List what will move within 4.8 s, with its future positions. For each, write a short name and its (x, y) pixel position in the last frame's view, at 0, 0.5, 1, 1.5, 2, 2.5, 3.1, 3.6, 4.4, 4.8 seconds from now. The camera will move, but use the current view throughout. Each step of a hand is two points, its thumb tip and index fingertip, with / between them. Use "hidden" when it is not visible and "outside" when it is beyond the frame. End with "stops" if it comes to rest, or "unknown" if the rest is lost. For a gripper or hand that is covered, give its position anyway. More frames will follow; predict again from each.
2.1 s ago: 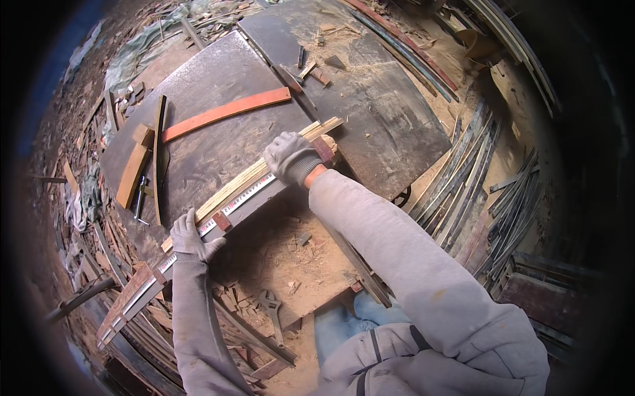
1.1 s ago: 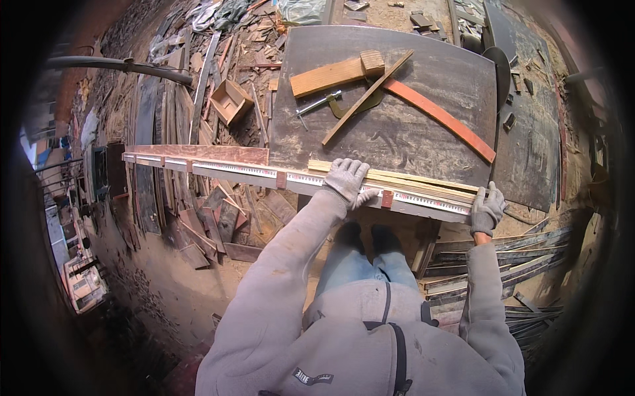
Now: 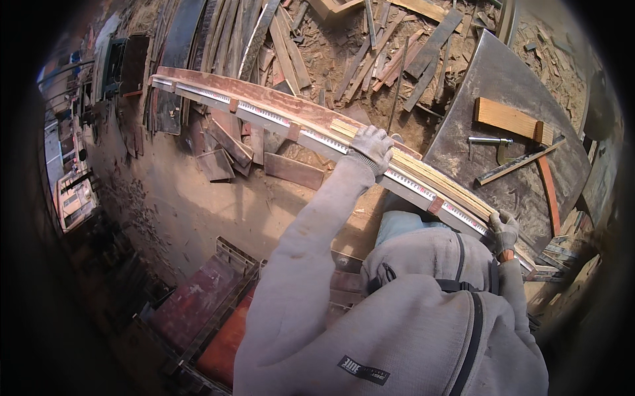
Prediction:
bundle of pale plywood strips: (425, 172) (396, 152) (382, 140) (361, 127) (368, 128) (368, 130) (364, 131) (363, 125) (346, 115) (373, 128)
short black wood strip: (521, 161) (521, 161) (521, 161) (521, 161) (521, 161) (521, 161) (521, 161) (521, 161) (521, 161) (531, 145)
left hand: (391, 152)/(389, 143) (347, 133)/(344, 125) (324, 121)/(323, 114) (267, 87)/(272, 83) (271, 90)/(279, 84) (271, 98)/(279, 89) (273, 92)/(283, 86) (275, 83)/(279, 79) (278, 77)/(279, 62) (397, 136)/(403, 119)
right hand: (494, 212)/(496, 210) (463, 201)/(472, 193) (450, 189)/(459, 182) (440, 179)/(446, 175) (447, 176)/(453, 172) (447, 175)/(456, 171) (441, 171)/(450, 164) (452, 169)/(454, 164) (512, 182)/(514, 181) (521, 162)/(523, 164)

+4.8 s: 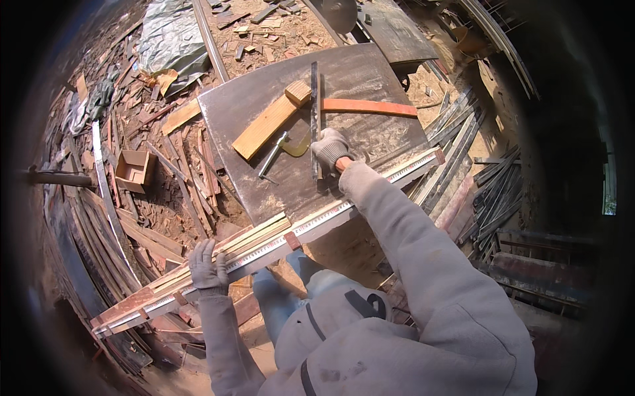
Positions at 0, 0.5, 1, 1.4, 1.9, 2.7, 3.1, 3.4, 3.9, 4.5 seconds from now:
short red wood strip: (369, 106) (358, 111) (400, 128) (141, 307) (197, 370) (181, 251) (187, 232) stops
short black wood strip: (316, 119) (353, 101) (393, 81) (172, 264) (234, 362) (222, 245) stops
dark brown plywood strip: hidden hidden (186, 212) (186, 212) (186, 212) (193, 211) (206, 221) (205, 224) (203, 256) (196, 271)
dark brown plywood strip: hidden hidden (197, 207) (197, 207) (197, 207) (197, 207) (197, 207) (199, 208) (205, 228) (196, 244)
left hand: (217, 255)/(208, 242) (224, 303)/(210, 292) (246, 320)/(224, 308) (245, 352)/(240, 314) (244, 360)/(247, 357) (205, 267)/(203, 268) (215, 244)/(198, 241) (215, 242)/(213, 242) (226, 261)/(229, 259) (228, 274)/(230, 274)
right hand: (318, 142)/(326, 139) (381, 122)/(378, 103) (392, 132)/(397, 113) (185, 347)/(175, 321) (221, 373)/(222, 362) (209, 228)/(213, 222) (229, 231)/(230, 230) (229, 236)/(231, 236) (228, 222)/(235, 211) (220, 213)/(214, 205)

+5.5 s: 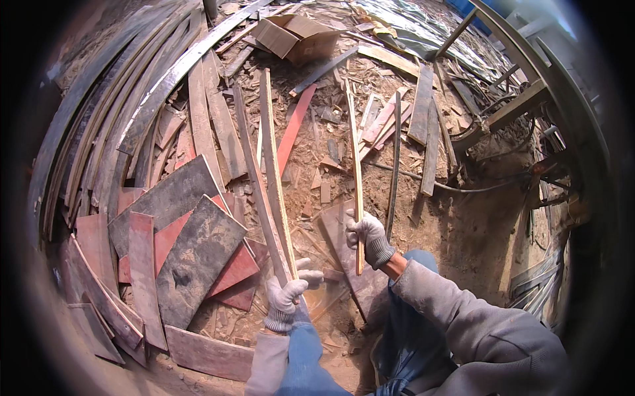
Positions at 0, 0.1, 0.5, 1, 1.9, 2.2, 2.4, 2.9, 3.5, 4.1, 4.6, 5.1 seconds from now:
short black wood strip: (272, 234) (272, 234) (272, 234) (272, 234) (272, 234) (272, 234) (286, 244) hidden hidden (259, 152) stops
dark brown plywood strip: (275, 173) (287, 180) (258, 206) (196, 243) (188, 326) (194, 394) (191, 385) hidden hidden hidden outside outside
dark brown plywood strip: (257, 188) (271, 189) (246, 207) (177, 238) (177, 275) (180, 332) (191, 348) hidden hidden outside (280, 47) (272, 24)
tan plywood strip: (356, 173) (361, 177) (359, 175) (285, 179) (360, 85) (387, 90) stops
long orange-red plywood strip: hidden hidden hidden hidden hidden hidden hidden hidden (255, 12) (255, 12) (255, 12) outside
left hand: (299, 284)/(303, 263) (306, 286)/(312, 269) (279, 293)/(293, 278) (252, 323)/(253, 303) (285, 373)/(274, 366) outside outside unknown
right hand: (352, 221)/(350, 213) (360, 224)/(356, 225) (358, 221)/(353, 229) (270, 249)/(296, 238) (334, 155)/(345, 150) (269, 253)/(260, 245) (271, 250)/(274, 246) unknown

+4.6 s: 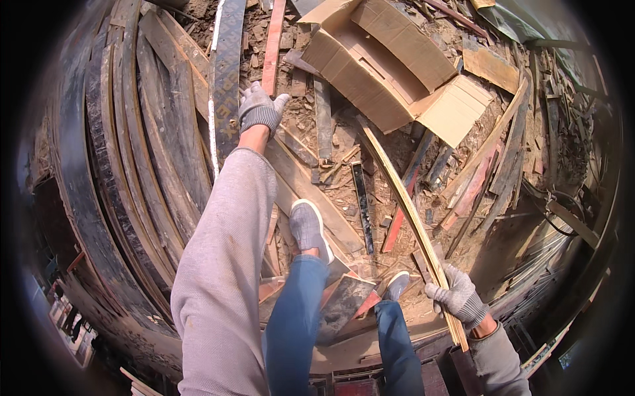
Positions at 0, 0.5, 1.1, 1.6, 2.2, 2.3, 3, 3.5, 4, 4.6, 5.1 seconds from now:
dark brown plywood strip: (417, 228) (438, 268) hidden hidden hidden hidden hidden hidden hidden hidden hidden
dark brown plywood strip: (413, 232) (431, 272) hidden hidden hidden hidden hidden hidden hidden hidden hidden
long orange-red plywood strip: (274, 42) (286, 49) hidden hidden hidden hidden hidden hidden hidden hidden hidden
left hand: (286, 97)/(254, 81) (280, 194)/(290, 182) unknown
right hand: (425, 286)/(427, 275) (431, 301)/(431, 308) unknown

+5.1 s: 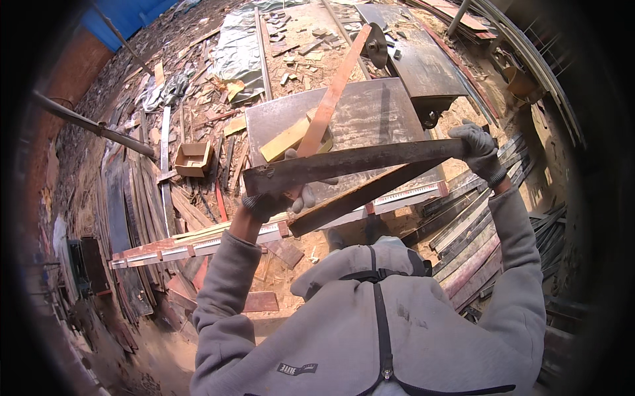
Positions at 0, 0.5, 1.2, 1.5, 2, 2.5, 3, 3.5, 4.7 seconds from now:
dark brown plywood strip: (357, 161) (347, 135) (383, 157) (375, 157) (462, 117) (425, 159) (377, 194) (373, 195) (374, 186)
dark brown plywood strip: (367, 192) (383, 174) (370, 149) (364, 165) (460, 108) (424, 155) (375, 191) (371, 191) (373, 183)
long orange-red plywood strip: (330, 99) (352, 148) (369, 140) (366, 147) (457, 98) (425, 150) (377, 186) (374, 185) (376, 179)
left hand: (300, 173)/(311, 161) (331, 215)/(338, 214) (359, 204)/(361, 209) (354, 233)/(347, 222) (405, 153)/(394, 130) (395, 174)/(396, 161) (355, 200)/(355, 189) (353, 203)/(348, 191) (364, 211)/(355, 181)
right hand: (453, 149)/(453, 135) (428, 136)/(424, 115) (367, 167)/(369, 188) (373, 147)/(360, 158) (412, 115)/(423, 103) (435, 140)/(434, 137) (398, 180)/(400, 192) (389, 190)/(382, 178) (388, 180)/(389, 178)

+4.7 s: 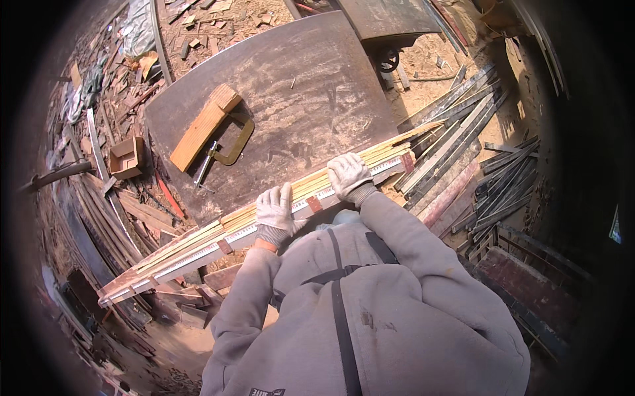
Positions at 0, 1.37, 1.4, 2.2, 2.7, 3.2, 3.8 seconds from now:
sliding saw table with ruler fence: (273, 119) outside outside (260, 47) (262, 76) stops
dark brown plywood strip: (317, 185) outside outside (298, 51) (299, 106) (315, 98) (305, 104)
dark brown plywood strip: (316, 181) outside outside (296, 47) (297, 100) (297, 90) (259, 94)
long orange-red plywood strip: (319, 174) outside outside (294, 43) (295, 95) (291, 84) (258, 87)
left hand: (310, 220)/(291, 185) (219, 9)/outside (219, 9)/outside (260, 91)/(247, 57) (282, 129)/(257, 103) (268, 109)/(253, 100) (262, 109)/(242, 101)
right hand: (335, 173)/(337, 169) outside outside (371, 28)/(376, 24) (384, 70)/(381, 67) (396, 40)/(393, 44) (337, 105)/(339, 91)

